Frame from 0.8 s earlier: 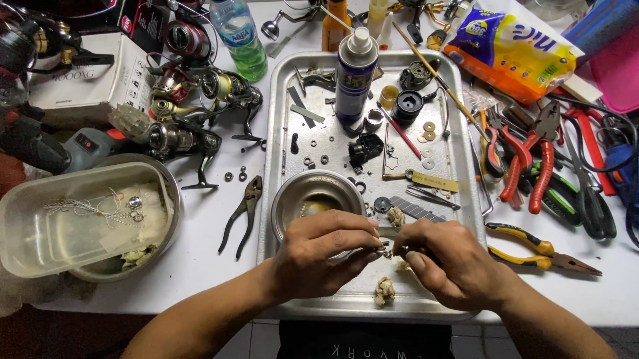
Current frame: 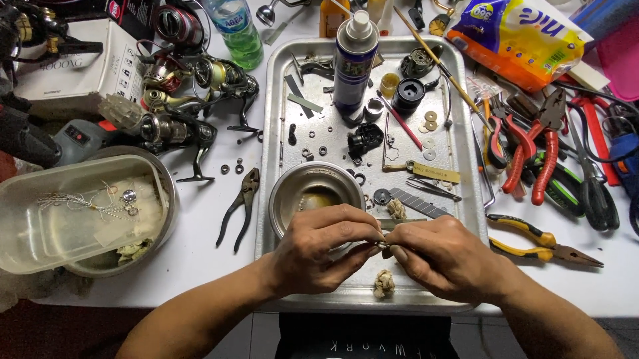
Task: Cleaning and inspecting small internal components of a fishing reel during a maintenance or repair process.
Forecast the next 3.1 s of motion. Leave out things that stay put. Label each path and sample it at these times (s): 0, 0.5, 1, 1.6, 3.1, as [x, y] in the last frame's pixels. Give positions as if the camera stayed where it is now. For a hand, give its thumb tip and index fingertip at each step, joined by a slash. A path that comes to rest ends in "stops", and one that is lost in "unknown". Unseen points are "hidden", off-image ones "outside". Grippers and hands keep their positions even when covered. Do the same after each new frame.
right hand: [395, 252]/[396, 256] [393, 252]/[401, 257] [396, 253]/[390, 236] [398, 257]/[391, 245] [394, 248]/[393, 230]

